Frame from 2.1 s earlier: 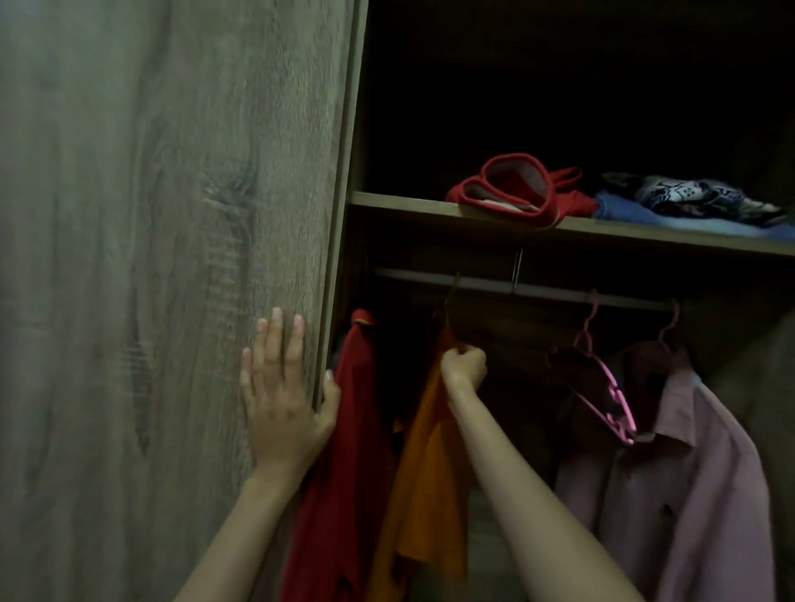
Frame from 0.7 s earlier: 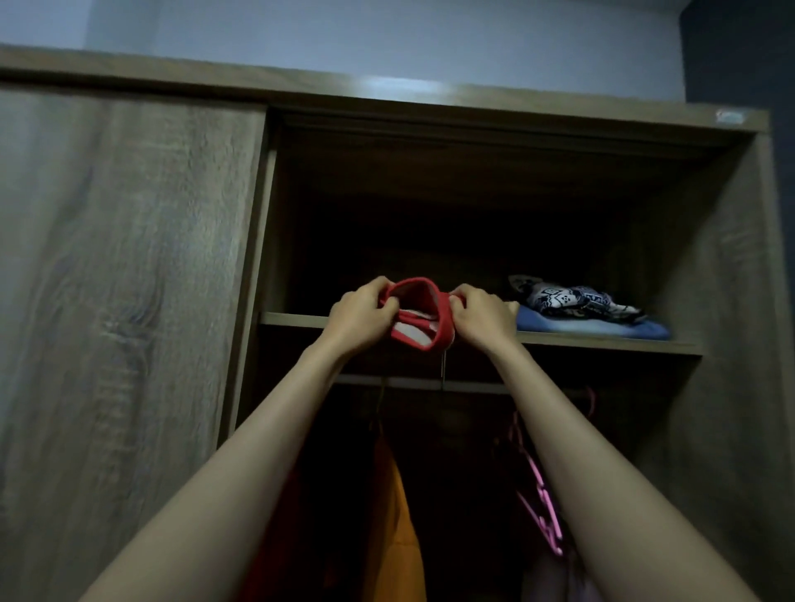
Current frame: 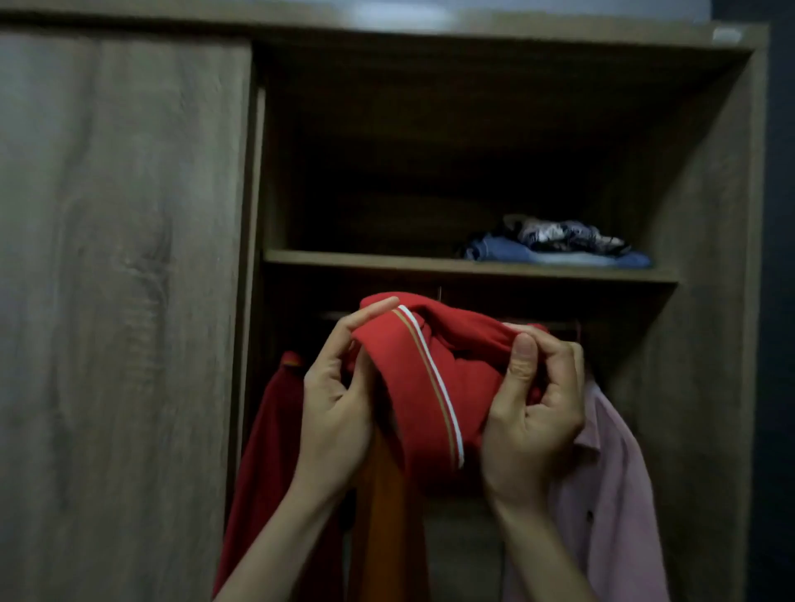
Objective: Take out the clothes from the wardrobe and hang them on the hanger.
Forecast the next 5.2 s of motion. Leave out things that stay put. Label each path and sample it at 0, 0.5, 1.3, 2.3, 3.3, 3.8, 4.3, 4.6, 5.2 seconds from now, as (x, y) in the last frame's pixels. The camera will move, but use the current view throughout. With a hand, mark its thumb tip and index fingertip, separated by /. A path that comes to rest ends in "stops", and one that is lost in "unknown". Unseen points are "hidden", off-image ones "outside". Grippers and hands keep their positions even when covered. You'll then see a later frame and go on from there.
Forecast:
red polo shirt with white trim: (437, 379) outside outside outside outside outside outside outside outside
pink plastic hanger: (515, 400) (515, 400) (515, 400) (515, 400) (516, 385) (602, 551) outside outside (598, 524)
left hand: (387, 337)/(403, 305) (443, 507)/(452, 527) (428, 537)/(436, 545) (438, 493)/(420, 545) (418, 421)/(404, 467) (459, 458)/(446, 494) (500, 459)/(490, 480) (568, 487)/(560, 473) (557, 482)/(509, 479)
right hand: (528, 343)/(509, 335) (519, 526)/(496, 520) (502, 517)/(488, 548) (499, 489)/(508, 539) (523, 395)/(517, 395) (663, 599)/(627, 571) outside outside outside

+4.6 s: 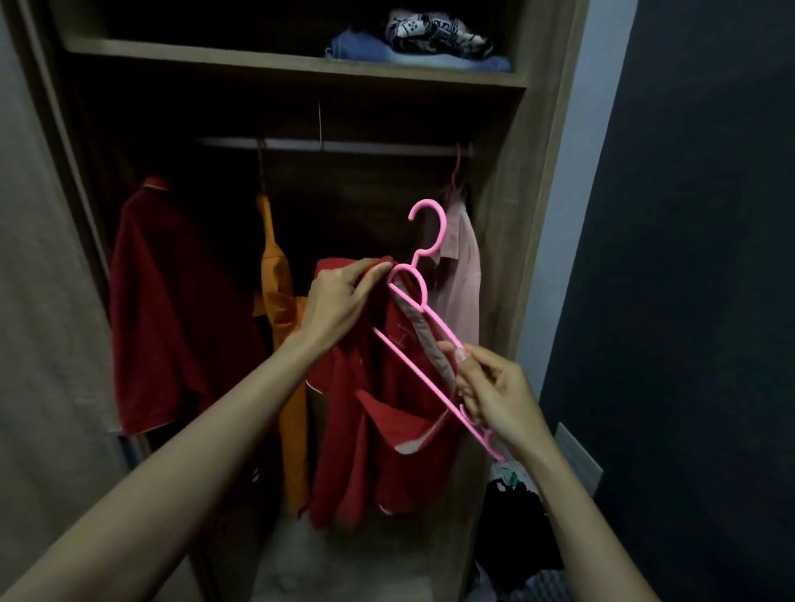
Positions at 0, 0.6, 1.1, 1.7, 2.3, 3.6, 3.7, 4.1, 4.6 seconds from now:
red polo shirt with white trim: (373, 403) (333, 412) (265, 444) (285, 436) (298, 439) (442, 467) (434, 457) (370, 359) (345, 311)
pink plastic hanger: (412, 325) (390, 285) (290, 299) (273, 314) (295, 302) (431, 328) (417, 324) (351, 227) (341, 176)
left hand: (384, 267)/(387, 261) (366, 259)/(337, 264) (248, 282)/(254, 265) (228, 308)/(238, 284) (251, 282)/(255, 262) (335, 306)/(332, 282) (296, 296)/(295, 271) (143, 210)/(108, 161) (105, 206)/(42, 158)
right hand: (460, 353)/(439, 343) (449, 332)/(445, 329) (419, 380)/(418, 370) (406, 320)/(418, 345) (397, 304)/(392, 309) (484, 357)/(479, 371) (454, 355)/(452, 372) (370, 261)/(368, 268) (342, 206)/(347, 213)

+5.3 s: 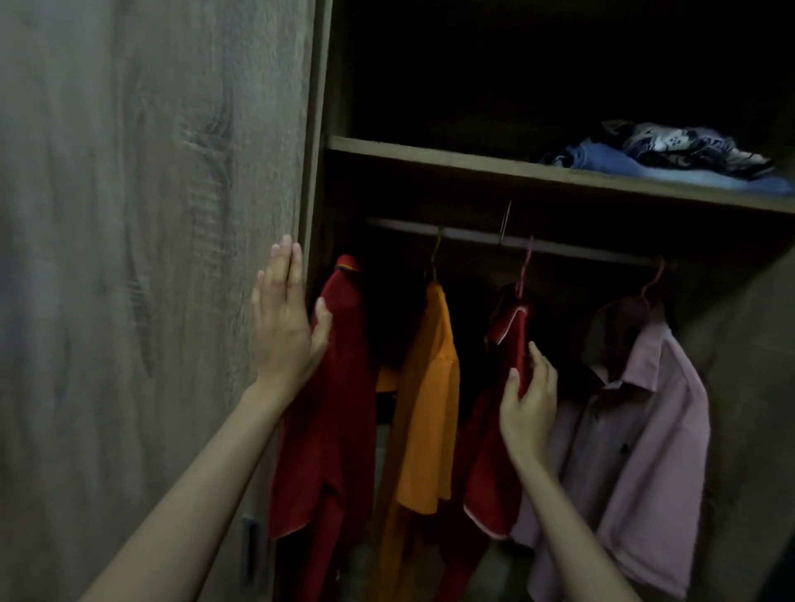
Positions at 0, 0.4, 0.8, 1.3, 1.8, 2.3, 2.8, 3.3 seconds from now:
wooden sliding wardrobe door: (143, 304) (143, 304) (80, 426) (132, 433) (263, 456) (405, 485) (495, 512) (528, 515)
left hand: (317, 297)/(289, 246) (266, 358)/(261, 313) (255, 385)/(249, 341) (304, 400)/(301, 353) (403, 455)/(413, 405) (492, 516)/(519, 465) (554, 543)/(590, 496) (578, 547)/(617, 502)
right hand: (517, 368)/(531, 345) (337, 535)/(340, 523) (257, 540)/(297, 526) (302, 556)/(321, 557) (417, 600)/(427, 601) outside outside outside

